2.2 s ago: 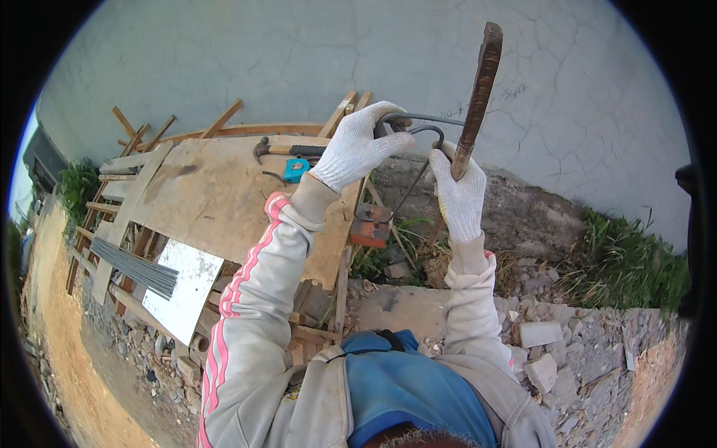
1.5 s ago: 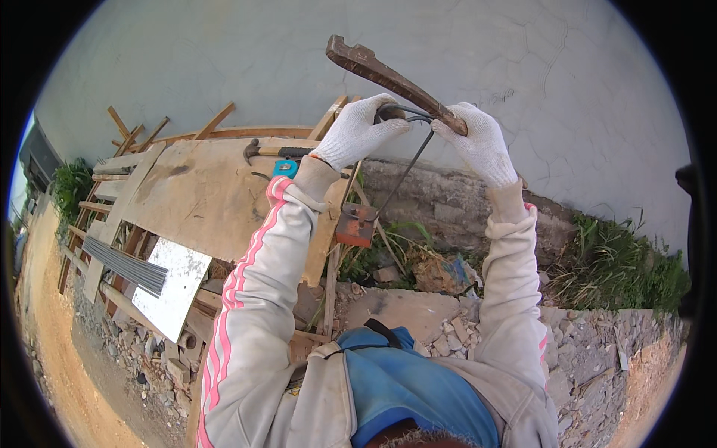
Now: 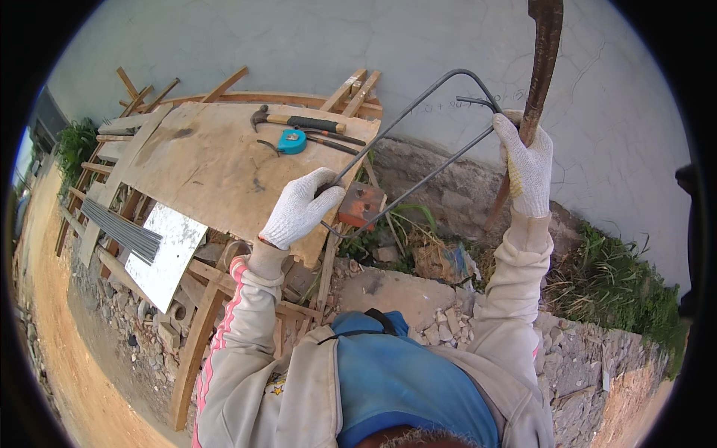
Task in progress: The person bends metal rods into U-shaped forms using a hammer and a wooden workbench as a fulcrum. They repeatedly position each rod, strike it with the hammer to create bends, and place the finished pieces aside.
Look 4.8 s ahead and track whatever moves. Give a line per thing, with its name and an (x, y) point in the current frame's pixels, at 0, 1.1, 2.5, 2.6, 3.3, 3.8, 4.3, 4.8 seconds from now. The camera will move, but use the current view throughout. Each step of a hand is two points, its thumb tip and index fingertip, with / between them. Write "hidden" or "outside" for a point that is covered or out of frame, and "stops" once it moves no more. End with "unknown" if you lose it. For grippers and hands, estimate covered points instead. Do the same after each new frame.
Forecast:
rusty rebar bending wrench: (531, 118) (383, 179) (419, 193) (424, 197) (418, 246) (436, 249) (452, 230) (435, 224)
rectangular bent steel rod: (423, 181) (353, 267) (362, 271) (362, 271) (356, 280) (358, 275) (351, 273) (329, 284)
left hand: (335, 189)/(335, 184) (287, 303)/(287, 304) (291, 316)/(302, 332) (291, 316)/(302, 333) (291, 315)/(298, 330) (287, 315)/(295, 329) (273, 314)/(286, 333) (267, 313)/(273, 324)
right hand: (493, 120)/(496, 122) (379, 200)/(381, 203) (414, 212)/(420, 210) (418, 218)/(424, 215) (424, 259)/(429, 251) (439, 261)/(448, 256) (458, 235)/(462, 246) (442, 227)/(448, 232)

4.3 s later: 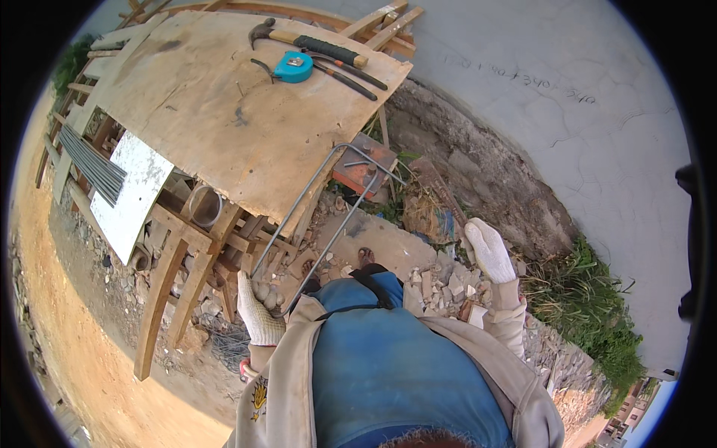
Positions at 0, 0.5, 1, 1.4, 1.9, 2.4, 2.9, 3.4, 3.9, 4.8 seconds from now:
rusty rebar bending wrench: (460, 218) (442, 202) (437, 206) (424, 167) (392, 154) (382, 156) (383, 154) (382, 159) (394, 162) (414, 163)
rectangular bent steel rod: (334, 237) (307, 242) (303, 233) (312, 239) (332, 240) (325, 239) (323, 235) (324, 240) stops
left hand: (239, 273)/(251, 296) (233, 271)/(238, 284) (225, 258)/(232, 263) (234, 272)/(242, 280) (237, 278)/(246, 282) (235, 271)/(245, 277) (237, 257)/(250, 268) (239, 265)/(248, 274) (236, 264)/(246, 274) (235, 259)/(243, 268)
right hand: (465, 228)/(465, 239) (449, 209)/(453, 214) (443, 213)/(451, 217) (415, 186)/(413, 189) (383, 171)/(385, 178) (372, 171)/(381, 175) (374, 171)/(382, 175) (372, 172)/(383, 168) (378, 172)/(385, 178) (407, 180)/(412, 185)

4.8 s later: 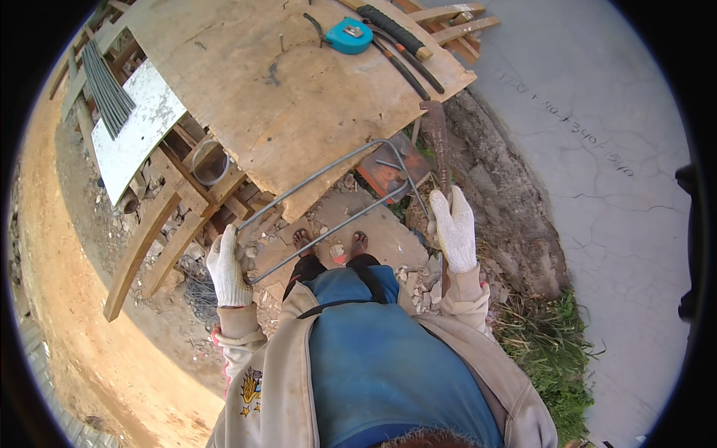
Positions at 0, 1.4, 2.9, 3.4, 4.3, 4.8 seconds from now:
rusty rebar bending wrench: (445, 179) (421, 212) (454, 198) (471, 225) (463, 187) (465, 190)
rectangular bent steel rod: (330, 232) (327, 228) (323, 220) (322, 217) (317, 210) (315, 210)
left hand: (228, 225)/(236, 235) (227, 220)/(231, 238) (219, 220)/(227, 231) (218, 219)/(225, 233) (219, 214)/(226, 214) (220, 213)/(226, 214)
right hand: (433, 195)/(435, 201) (423, 232)/(429, 208) (458, 215)/(460, 194) (473, 235)/(473, 236) (461, 198)/(479, 193) (461, 200)/(480, 195)

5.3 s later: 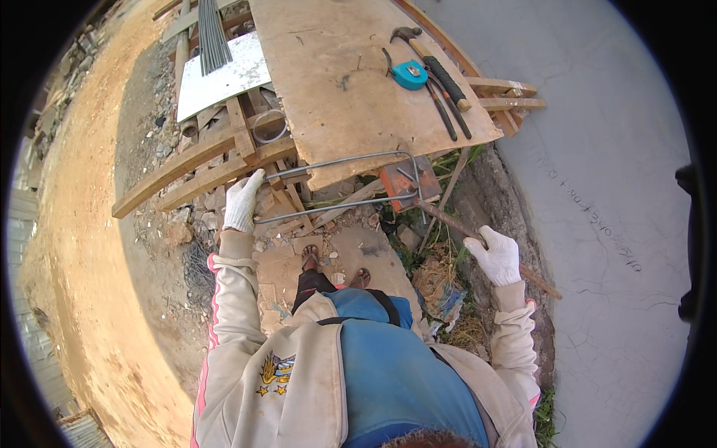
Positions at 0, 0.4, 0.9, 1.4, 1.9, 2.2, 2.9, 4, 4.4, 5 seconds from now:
rusty rebar bending wrench: (473, 234) (479, 237) (472, 241) (469, 273) (430, 302) (420, 294) (397, 294) (374, 297) (389, 294) (387, 297)
rectangular bent steel rod: (336, 207) (336, 204) (334, 202) (344, 209) (341, 216) (347, 211) (346, 215) stops
left hand: (260, 174)/(264, 181) (265, 171)/(268, 180) (259, 169)/(262, 178) (265, 173)/(268, 179) (283, 177)/(287, 192) (285, 172)/(291, 186) (290, 183)/(280, 198) (306, 184)/(295, 201) stops
right hand: (465, 244)/(485, 246) (525, 276)/(536, 278) (529, 279)/(535, 289) (504, 334)/(506, 345) (384, 390)/(389, 402) (377, 393)/(376, 397) (333, 376)/(336, 380) (309, 365)/(313, 372) (321, 362)/(325, 367) (315, 368)/(316, 371)

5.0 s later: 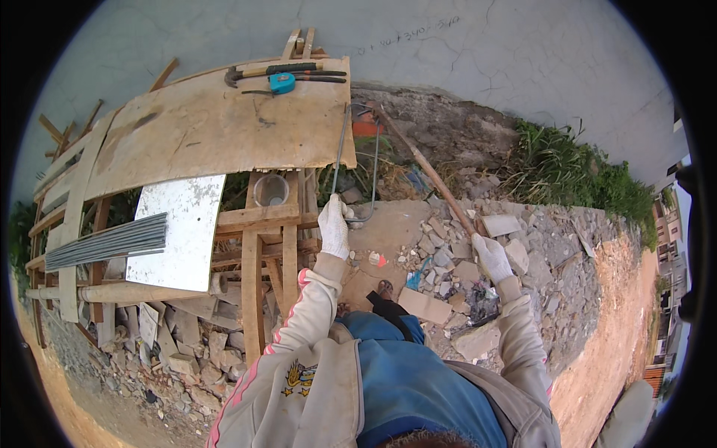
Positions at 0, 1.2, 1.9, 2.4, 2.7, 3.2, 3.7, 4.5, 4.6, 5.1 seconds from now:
rusty rebar bending wrench: (430, 171) (425, 176) (396, 202) (376, 207) (400, 202) (490, 162) (427, 222) (398, 229) (398, 230) hidden
rectangular bent steel rod: (375, 168) (376, 168) (376, 172) (371, 172) (377, 169) (393, 145) (394, 270) hidden hidden hidden
left hand: (333, 195)/(342, 211) (334, 195)/(344, 212) (333, 201)/(343, 218) (329, 197)/(339, 212) (336, 197)/(345, 198) (335, 192)/(346, 192) (359, 302)/(372, 301) (363, 347)/(364, 353) (365, 339)/(364, 345) (369, 303)/(365, 306)
right hand: (474, 238)/(473, 248) (467, 245)/(467, 260) (405, 279)/(400, 296) (376, 276)/(368, 292) (409, 271)/(406, 285) (451, 231)/(454, 236) (435, 245)/(436, 241) (416, 232)/(421, 225) (416, 232)/(420, 224) (408, 222)/(412, 218)

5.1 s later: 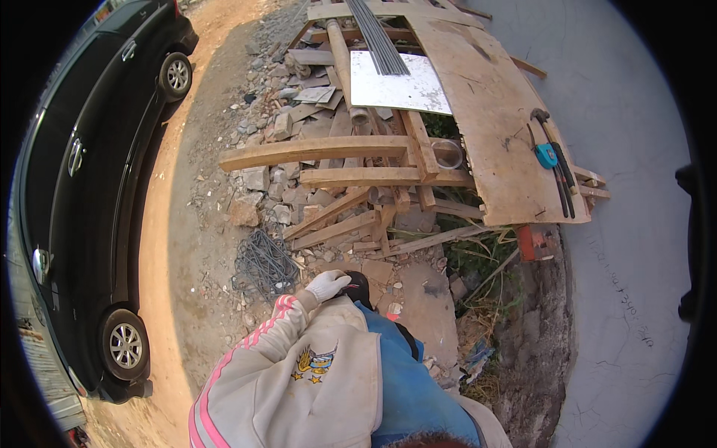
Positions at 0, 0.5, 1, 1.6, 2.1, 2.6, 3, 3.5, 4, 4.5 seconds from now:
rusty rebar bending wrench: hidden hidden hidden hidden (568, 328) (561, 303) (557, 298) (545, 262) (547, 327) (551, 333)
straight steel rod: hidden hidden hidden (382, 36) (447, 11) (495, 147) (505, 160) (488, 127) (525, 184) (538, 220)
left hand: (349, 279)/(345, 279) (396, 73)/(394, 78) (390, 59)/(386, 54) (387, 31)/(391, 38) (464, 30)/(465, 33) (538, 236)/(540, 243) (527, 239)/(525, 237) (519, 248)/(513, 242) (533, 291)/(526, 285) (536, 204)/(531, 187)
right hand: (436, 330)/(440, 336) (479, 323)/(480, 328) (504, 321)/(506, 330) (511, 327)/(516, 337) (538, 318)/(535, 320) (537, 321)/(543, 316) (520, 318)/(519, 314) (515, 297)/(517, 290) (522, 337)/(521, 336) (533, 346)/(531, 352)

